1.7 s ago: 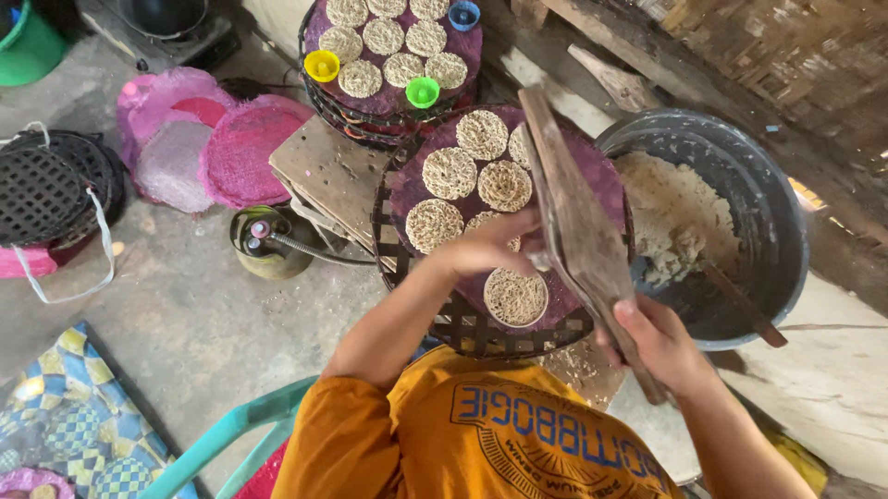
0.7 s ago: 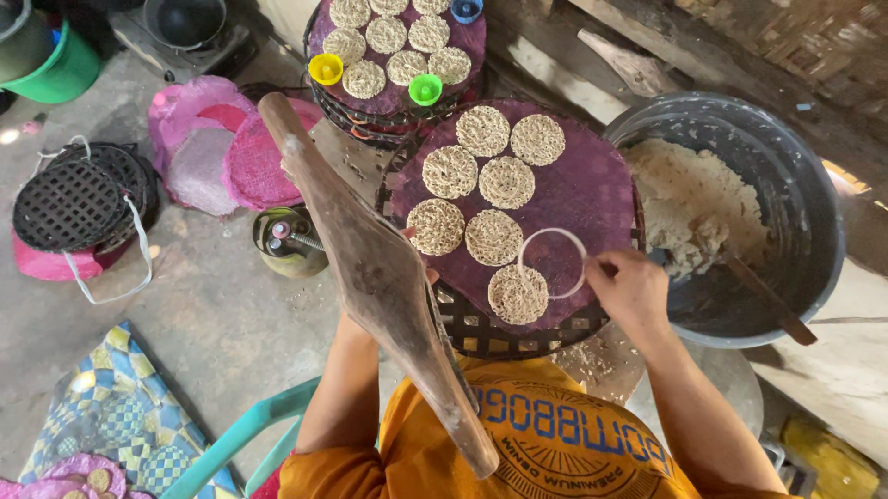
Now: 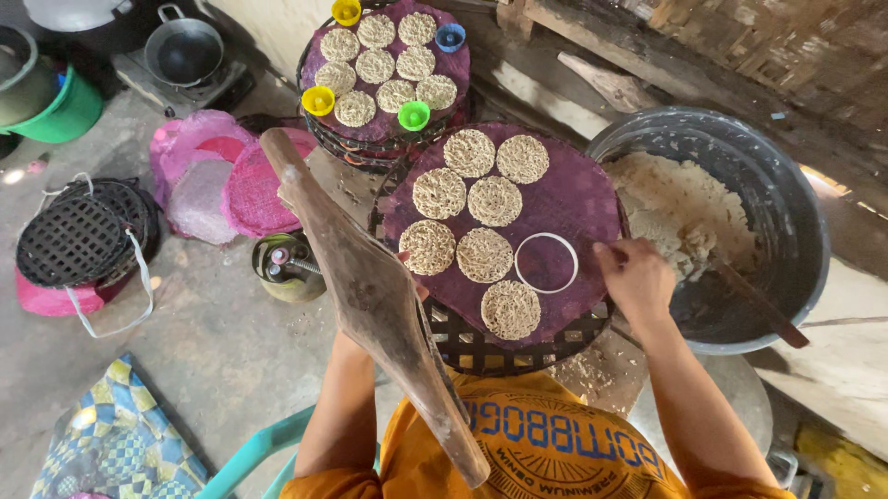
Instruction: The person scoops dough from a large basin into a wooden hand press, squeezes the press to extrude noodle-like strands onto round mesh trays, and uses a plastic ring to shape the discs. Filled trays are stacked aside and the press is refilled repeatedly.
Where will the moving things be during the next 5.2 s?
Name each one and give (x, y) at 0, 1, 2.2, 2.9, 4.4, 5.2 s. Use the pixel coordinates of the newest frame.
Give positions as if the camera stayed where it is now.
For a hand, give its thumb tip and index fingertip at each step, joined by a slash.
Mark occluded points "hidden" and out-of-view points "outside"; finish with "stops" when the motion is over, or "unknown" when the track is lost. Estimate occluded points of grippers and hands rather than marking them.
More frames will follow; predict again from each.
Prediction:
wooden press plunger with white piston: (375, 298) (395, 298) (393, 302) (422, 289) (742, 240) (688, 229)
wooden press holder with metal barrel: (420, 326) (439, 338) (437, 335) hidden (560, 203) (527, 213)
white plastic shaping ring: (547, 262) (547, 262) (521, 272) stops
wooden dough spatula: (758, 301) (758, 301) (758, 301) (758, 301) (754, 331) (673, 273)
left hand: (378, 276)/(403, 254) (394, 278)/(416, 259) (388, 288)/(409, 270) (439, 302)/(438, 278) (623, 222)/(628, 178) (572, 218)/(566, 176)
right hand: (599, 248)/(614, 249) (568, 384)/(562, 377) (543, 258)/(556, 257) (577, 218)/(588, 214) (698, 267)/(701, 260) (668, 281)/(671, 284)

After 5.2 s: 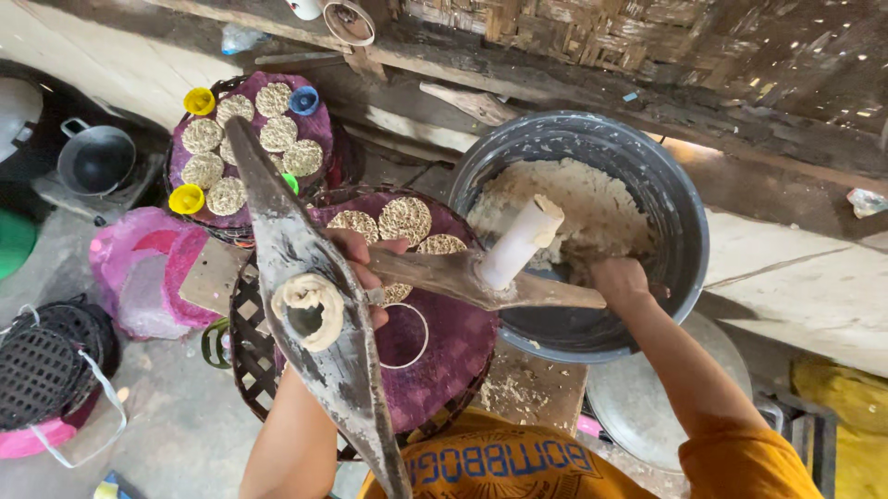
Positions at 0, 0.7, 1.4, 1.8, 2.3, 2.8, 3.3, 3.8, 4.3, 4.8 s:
wooden press plunger with white piston: (493, 277) (479, 296) (487, 256) (474, 271) (482, 279) (489, 325) (547, 348) (542, 340) (538, 321) (533, 314)
wooden press holder with metal barrel: (312, 312) (306, 326) (306, 295) (290, 326) (290, 334) (371, 311) (555, 273) (536, 242) (520, 238) (508, 224)
wooden dough spatula: (594, 266) (629, 290) (625, 239) (586, 254) (564, 262) (620, 248) (708, 245) (626, 205) (636, 207) (641, 190)
left hand: (369, 300)/(351, 259) (373, 308)/(359, 258) (380, 285)/(364, 232) (353, 315)/(332, 260) (353, 326)/(332, 266) (420, 331)/(414, 269) (547, 293)/(547, 250) (531, 254)/(531, 227) (524, 250)/(517, 219) (516, 235)/(507, 216)
right hand: (591, 275)/(597, 277) (618, 294)/(620, 291) (620, 237)/(617, 222) (559, 260)/(549, 252) (538, 285)/(528, 274) (638, 268)/(634, 242) (783, 247)/(749, 224) (655, 210)/(587, 215) (707, 203)/(687, 166) (683, 193)/(677, 154)

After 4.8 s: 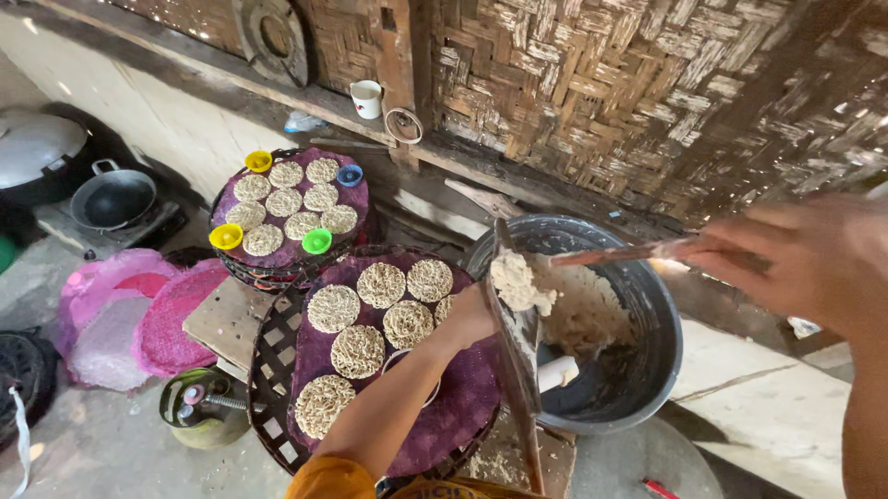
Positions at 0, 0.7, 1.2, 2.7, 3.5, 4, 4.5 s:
wooden press plunger with white piston: (530, 384) (526, 394) (524, 387) (522, 395) (538, 374) (537, 382) (495, 377)
wooden press holder with metal barrel: (513, 298) (518, 303) (510, 303) (516, 309) (524, 290) (531, 297) (434, 278)
wooden dough spatula: (645, 252) (632, 276) (645, 277) (598, 292) (600, 327) (601, 316) (636, 331)
left hand: (521, 308)/(512, 293) (522, 307)/(520, 292) (516, 309)/(520, 286) (513, 316)/(512, 295) (529, 293)/(529, 276) (528, 307)/(526, 287) (464, 294)/(466, 278)
right hand: (670, 267)/(664, 242) (628, 289)/(625, 272) (663, 285)/(674, 269) (579, 304)/(593, 292) (593, 326)/(610, 323) (598, 316)/(610, 310) (620, 323)/(640, 324)

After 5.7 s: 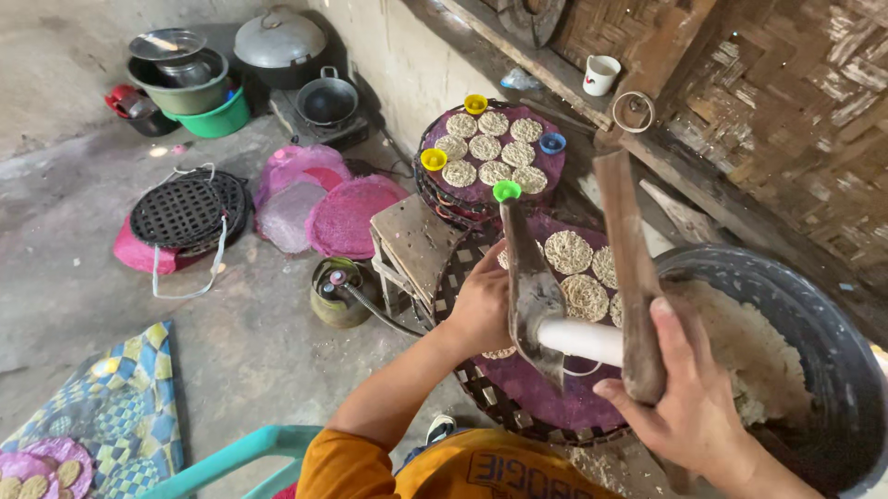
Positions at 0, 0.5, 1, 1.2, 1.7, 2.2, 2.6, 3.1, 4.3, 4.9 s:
wooden press plunger with white piston: (638, 347) (601, 337) (675, 344) (719, 354) (674, 342) (633, 327) (657, 340) (620, 342) (430, 302) (427, 306)
wooden press holder with metal barrel: (534, 312) (551, 319) (586, 338) (620, 361) (619, 356) (593, 338) (622, 350) (583, 341) (470, 351) (467, 340)
white plastic shaping ring: (579, 356) (579, 356) (579, 356) (579, 356) (579, 356) (579, 356) (579, 356) (579, 356) (570, 360) (535, 399)
left hand: (532, 317)/(539, 290) (555, 332)/(559, 307) (529, 214)/(599, 159) (594, 259)/(659, 165) (559, 206)/(605, 205) (527, 190)/(563, 192) (562, 203)/(590, 210) (534, 204)/(558, 215) (463, 302)/(475, 289) (461, 283)/(471, 279)
right hand: (603, 382)/(667, 290) (569, 375)/(618, 303) (714, 439)/(624, 379) (786, 450)/(647, 416) (732, 401)/(662, 412) (675, 388)/(646, 391) (694, 411)/(669, 405) (644, 410)/(634, 383) (600, 363)/(610, 370) (571, 397)/(578, 401)

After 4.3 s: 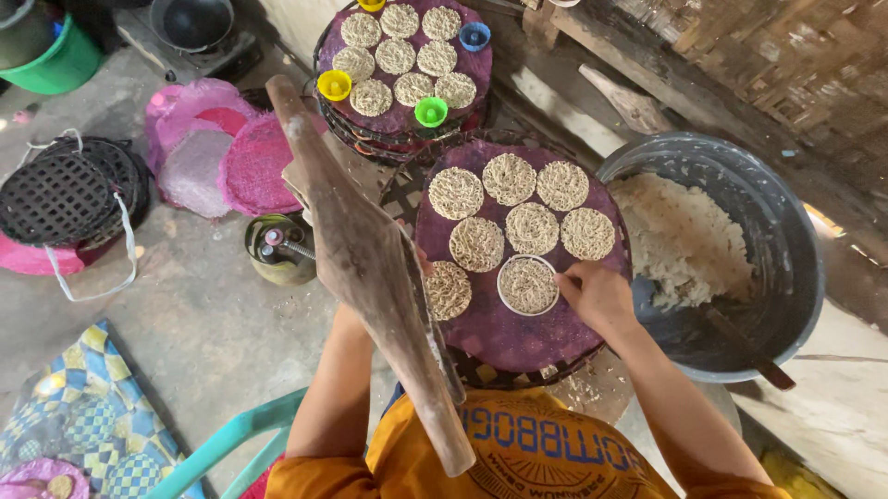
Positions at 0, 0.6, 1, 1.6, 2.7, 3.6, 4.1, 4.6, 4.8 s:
wooden press plunger with white piston: (368, 270) (368, 271) (368, 273) (559, 266) (535, 281) (541, 270) (747, 255) (837, 384) outside
wooden press holder with metal barrel: (423, 312) (419, 296) (422, 294) (519, 284) (511, 297) (509, 283) (694, 266) (632, 263) (628, 276)
white plastic shaping ring: (529, 284) (499, 333) stops
left hand: (404, 263)/(415, 243) (399, 238)/(409, 229) (402, 258)/(406, 236) (490, 290)/(511, 210) (398, 162)/(432, 158) (373, 149)/(449, 130) (660, 268)/(667, 248) (610, 278)/(615, 259) (631, 297)/(663, 254)
right hand: (559, 280)/(569, 283) (534, 323)/(542, 323) (526, 321)/(536, 323) (604, 318)/(551, 320) (593, 307)/(593, 331) (588, 336)/(583, 323) (729, 253)/(755, 223) (879, 339)/outside outside

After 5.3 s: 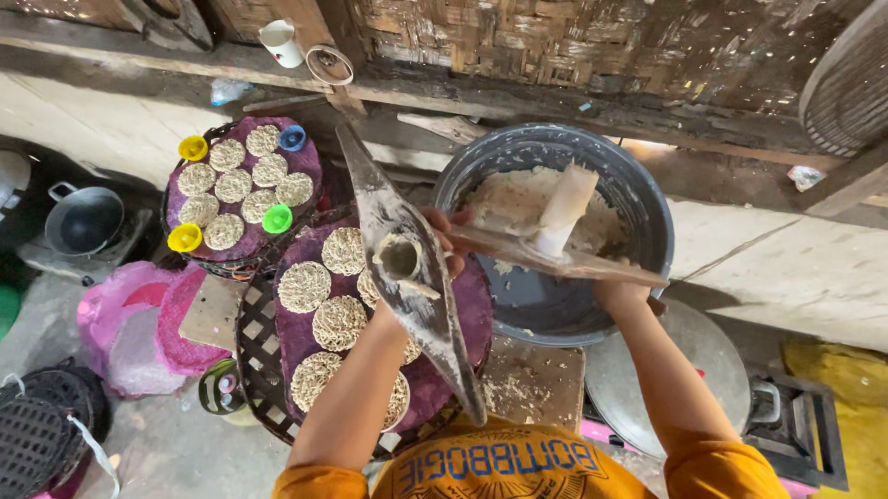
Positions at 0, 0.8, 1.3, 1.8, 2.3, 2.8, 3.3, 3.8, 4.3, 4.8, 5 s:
wooden press plunger with white piston: (549, 252) (473, 267) (469, 256) (479, 271) (476, 310) (548, 327) (543, 325) (540, 310) (537, 309) (536, 311) (532, 316)
wooden press holder with metal barrel: (402, 263) (309, 312) (301, 311) (317, 316) (334, 307) (524, 278) (520, 255) (516, 241) (499, 231) (480, 235) (491, 239)
wooden dough spatula: (647, 297) (614, 236) (583, 231) (573, 259) (589, 256) (660, 245) (636, 240) (610, 196) (602, 160) (586, 203) (583, 196)
left hand: (439, 241)/(438, 234) (383, 302)/(358, 288) (380, 295)/(355, 289) (389, 305)/(364, 290) (396, 310)/(383, 282) (525, 295)/(521, 259) (521, 264)/(510, 243) (520, 248)/(511, 234) (510, 237)/(506, 219) (490, 215)/(501, 202) (504, 242)/(504, 213)
right hand: (592, 267)/(594, 261) (614, 237)/(607, 232) (559, 245)/(556, 228) (546, 266)/(536, 257) (587, 261)/(579, 254) (707, 250)/(676, 236) (579, 274)/(552, 253) (631, 197)/(627, 185) (631, 162)/(637, 145) (612, 203)/(625, 177) (606, 194)/(614, 174)

